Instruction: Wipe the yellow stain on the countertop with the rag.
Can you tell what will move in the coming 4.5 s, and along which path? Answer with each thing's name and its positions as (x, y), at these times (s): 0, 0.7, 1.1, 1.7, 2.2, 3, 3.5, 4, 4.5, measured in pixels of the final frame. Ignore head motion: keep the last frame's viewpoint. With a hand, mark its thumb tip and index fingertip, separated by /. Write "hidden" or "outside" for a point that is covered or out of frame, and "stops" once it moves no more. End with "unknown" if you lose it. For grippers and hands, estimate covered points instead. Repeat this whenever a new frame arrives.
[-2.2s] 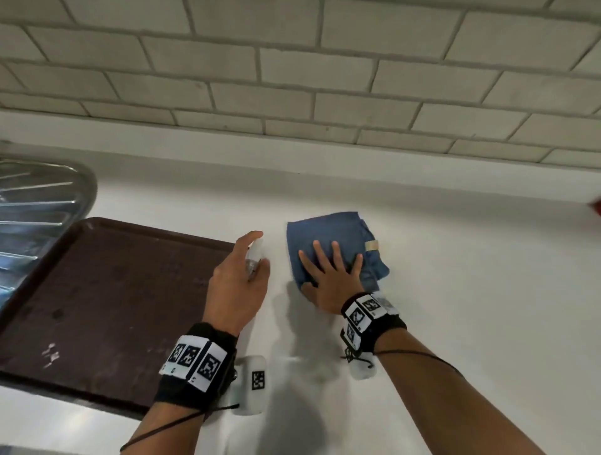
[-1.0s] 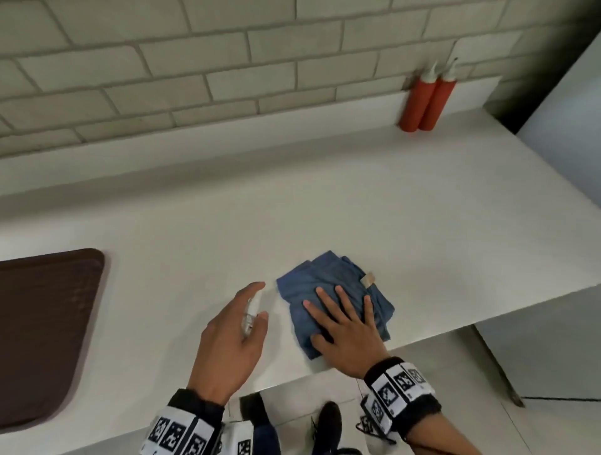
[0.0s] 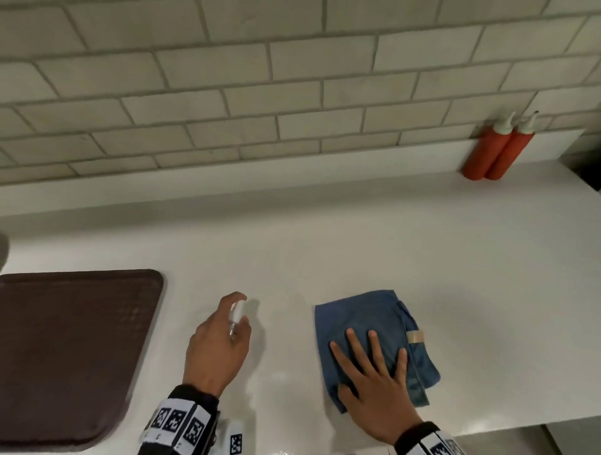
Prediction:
blue rag: (373, 345) (304, 220) (246, 237) (289, 274) (360, 321) (397, 270) (348, 230) (248, 228) (264, 248)
small clear spray bottle: (236, 318) (184, 253) (173, 255) (213, 256) (319, 242) (281, 264) (222, 280) (173, 271) (158, 293)
left hand: (244, 320)/(246, 298) (197, 252)/(195, 234) (186, 253)/(184, 235) (224, 255)/(225, 235) (324, 244)/(331, 227) (287, 264)/(288, 245) (231, 278)/(228, 258) (185, 264)/(182, 244) (171, 285)/(167, 265)
right hand: (342, 402)/(336, 356) (272, 235)/(276, 215) (223, 265)/(223, 247) (271, 315)/(268, 286) (342, 368)/(335, 326) (360, 293)/(361, 263) (319, 252)/(317, 229) (222, 255)/(223, 237) (245, 273)/(248, 249)

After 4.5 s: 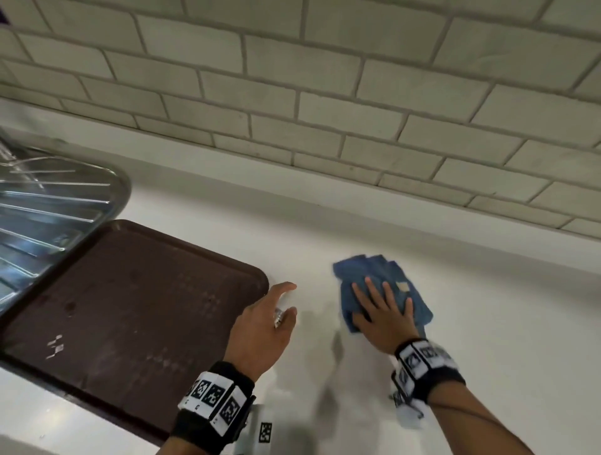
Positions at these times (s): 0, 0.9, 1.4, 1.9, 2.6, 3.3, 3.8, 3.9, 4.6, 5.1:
blue rag: (380, 292) (481, 390) outside (531, 443) (433, 324) (434, 345) outside outside outside outside
small clear spray bottle: (281, 311) (338, 373) (398, 451) outside (350, 359) (354, 342) (385, 381) (391, 392) outside outside
left hand: (295, 308)/(296, 283) (355, 377)/(356, 346) outside/(415, 421) outside/(433, 429) (363, 365)/(365, 337) (368, 347)/(372, 320) (399, 388)/(405, 360) (405, 398)/(410, 370) outside outside
right hand: (354, 313)/(357, 284) (453, 415)/(446, 367) outside outside/(473, 428) (391, 340)/(391, 309) (395, 371)/(388, 331) outside outside outside/(443, 445) outside

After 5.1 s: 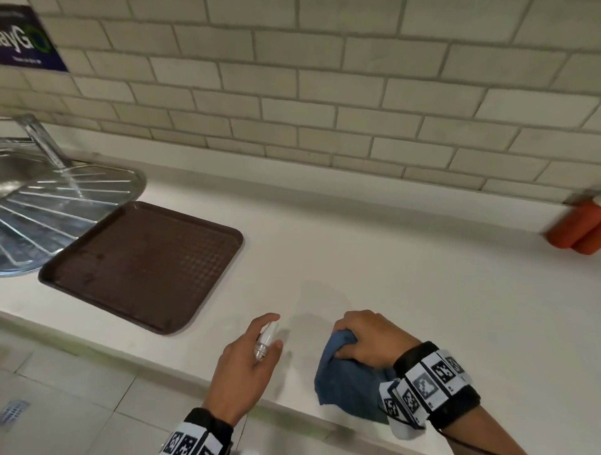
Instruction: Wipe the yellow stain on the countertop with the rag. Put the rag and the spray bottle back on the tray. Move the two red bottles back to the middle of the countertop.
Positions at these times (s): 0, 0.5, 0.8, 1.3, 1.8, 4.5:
blue rag: (354, 378) (221, 348) (170, 329) (159, 291) (152, 261) hidden
small clear spray bottle: (266, 341) (145, 347) (93, 335) (84, 282) (80, 217) hidden
left hand: (280, 341)/(280, 318) (162, 344)/(163, 320) (112, 333)/(112, 308) (104, 282)/(100, 260) (98, 219)/(91, 198) unknown
right hand: (336, 351)/(333, 346) (207, 315)/(212, 316) (147, 289)/(149, 288) (117, 244)/(127, 245) (121, 208)/(123, 220) unknown

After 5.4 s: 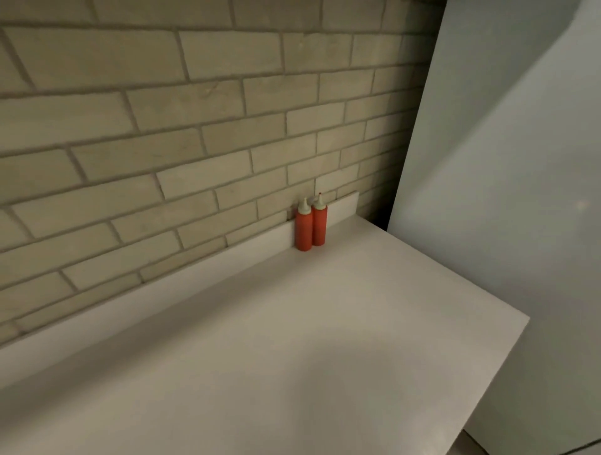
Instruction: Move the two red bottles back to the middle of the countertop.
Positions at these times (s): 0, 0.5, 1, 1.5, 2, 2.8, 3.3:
red squeeze bottle: (303, 229) (303, 229) (303, 229) (305, 227) (303, 230) (280, 340) outside
red squeeze bottle: (319, 224) (319, 224) (319, 224) (319, 223) (322, 223) (345, 309) (281, 416)

